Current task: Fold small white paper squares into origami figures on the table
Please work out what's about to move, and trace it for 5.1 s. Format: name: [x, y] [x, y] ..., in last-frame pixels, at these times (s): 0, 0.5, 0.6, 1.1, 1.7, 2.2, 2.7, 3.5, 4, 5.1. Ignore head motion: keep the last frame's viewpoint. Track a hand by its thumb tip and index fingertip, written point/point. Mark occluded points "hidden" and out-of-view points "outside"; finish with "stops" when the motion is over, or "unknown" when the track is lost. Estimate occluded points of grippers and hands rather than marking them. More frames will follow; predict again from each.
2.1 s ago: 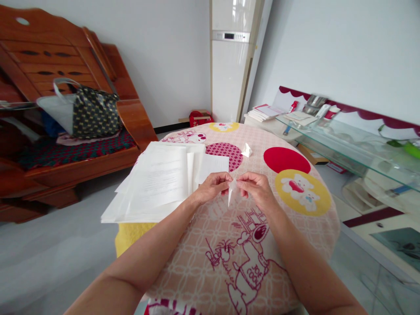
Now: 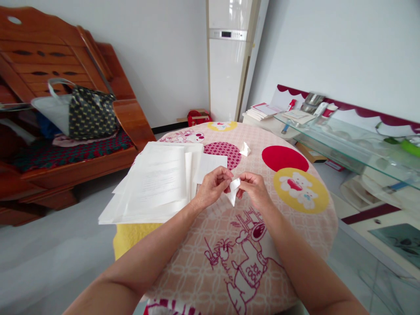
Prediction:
small folded white paper: [234, 190] [232, 191] [232, 191] [233, 192] [232, 193] [245, 177] [227, 179] [232, 189] [233, 187] [235, 190]
left hand: [234, 180]/[231, 179] [234, 180]/[231, 178] [234, 180]/[232, 179] [236, 181]/[229, 186] [236, 180]/[230, 186] [228, 187]/[232, 181] [222, 173]/[219, 175] [237, 192]/[232, 182] [237, 188]/[233, 183] [235, 184]/[236, 179]
right hand: [235, 183]/[236, 185] [235, 182]/[235, 187] [237, 180]/[236, 187] [238, 177]/[238, 186] [236, 181]/[240, 188] [258, 167]/[258, 172] [242, 180]/[238, 178] [237, 182]/[236, 185] [238, 180]/[237, 184] [236, 182]/[239, 187]

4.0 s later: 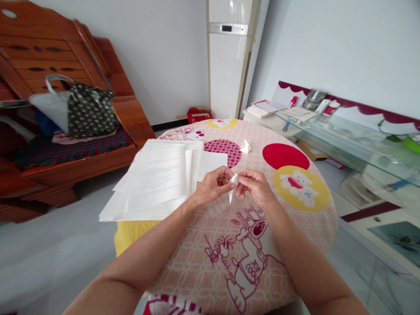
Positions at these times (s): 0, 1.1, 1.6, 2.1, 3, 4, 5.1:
left hand: [238, 186]/[234, 180] [235, 182]/[237, 177] [236, 183]/[231, 186] [234, 184]/[232, 188] [236, 179]/[233, 183] [236, 180]/[230, 182] [226, 175]/[224, 179]
right hand: [238, 178]/[237, 181] [236, 180]/[240, 184] [236, 180]/[238, 185] [236, 181]/[239, 185] [238, 175]/[240, 183] [235, 183]/[236, 187] [244, 175]/[244, 167]

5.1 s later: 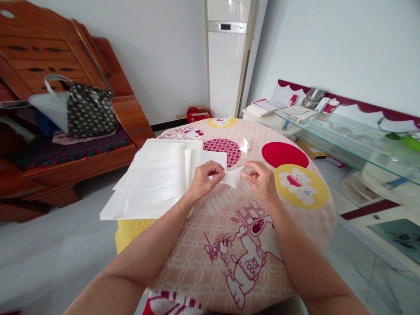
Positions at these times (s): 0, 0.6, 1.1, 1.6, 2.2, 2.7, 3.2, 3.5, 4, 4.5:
left hand: [225, 174]/[223, 178] [221, 171]/[228, 182] [226, 183]/[226, 193] [231, 182]/[228, 181] [235, 187]/[234, 175] [232, 179]/[229, 163] [232, 178]/[230, 172] [233, 179]/[226, 177] [233, 179]/[232, 175] [233, 177]/[232, 178]
right hand: [243, 173]/[243, 166] [234, 183]/[233, 187] [238, 184]/[240, 185] [238, 181]/[240, 179] [235, 185]/[236, 185] [235, 178]/[237, 183] [236, 179]/[237, 185] [236, 180]/[237, 188] [242, 173]/[241, 177] [241, 174]/[239, 179]

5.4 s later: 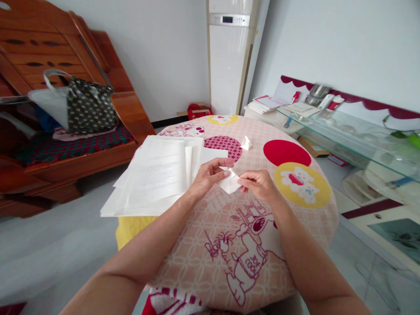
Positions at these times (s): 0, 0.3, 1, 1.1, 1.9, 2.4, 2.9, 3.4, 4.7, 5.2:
left hand: [232, 173]/[231, 162] [234, 174]/[230, 179] [230, 168]/[227, 173] [229, 167]/[226, 171] [234, 175]/[233, 169] [235, 173]/[234, 176] [237, 174]/[232, 180] [227, 165]/[222, 173] [235, 175]/[230, 179] [235, 172]/[226, 181]
right hand: [238, 181]/[238, 188] [238, 178]/[236, 172] [237, 176]/[233, 171] [238, 176]/[235, 171] [236, 175]/[237, 175] [238, 175]/[240, 180] [237, 177]/[239, 181] [234, 176]/[238, 179] [233, 177]/[237, 184] [241, 171]/[244, 178]

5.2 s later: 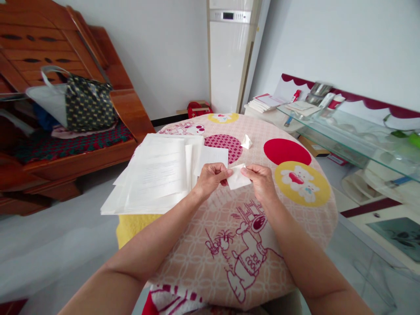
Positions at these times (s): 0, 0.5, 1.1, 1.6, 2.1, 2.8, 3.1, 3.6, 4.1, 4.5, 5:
small folded white paper: [238, 177] [236, 177] [240, 174] [239, 175] [238, 176] [233, 174] [231, 172] [233, 186] [232, 190] [233, 186] [236, 193]
left hand: [235, 170]/[226, 179] [241, 179]/[236, 183] [241, 177]/[234, 186] [240, 183]/[237, 186] [241, 185]/[237, 186] [232, 166]/[222, 177] [228, 163]/[220, 174] [234, 175]/[228, 179] [233, 177]/[235, 174] [237, 189]/[236, 183] [230, 198]/[233, 194]
right hand: [242, 169]/[245, 177] [240, 170]/[241, 176] [244, 167]/[246, 174] [244, 168]/[245, 175] [242, 169]/[242, 176] [239, 173]/[246, 182] [238, 172]/[243, 182] [237, 173]/[239, 181] [236, 184]/[235, 181] [239, 182]/[237, 179] [238, 196]/[240, 197]

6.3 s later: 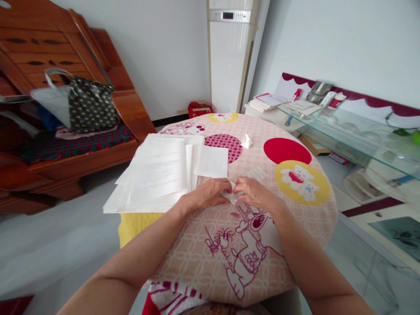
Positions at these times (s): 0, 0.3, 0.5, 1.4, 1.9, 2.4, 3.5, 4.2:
small folded white paper: [232, 194] [233, 194] [233, 194] [232, 192] [232, 193] [232, 192] [232, 179] [233, 179]
left hand: [228, 200]/[231, 195] [228, 196]/[229, 197] [227, 194]/[227, 198] [226, 186]/[224, 190] [226, 186]/[223, 189] [225, 185]/[223, 188] [228, 172]/[223, 175] [229, 173]/[222, 175]
right hand: [240, 196]/[236, 200] [237, 192]/[238, 199] [239, 192]/[236, 196] [237, 187]/[237, 191] [237, 185]/[237, 189] [237, 185]/[237, 188] [239, 178]/[239, 180] [238, 174]/[238, 180]

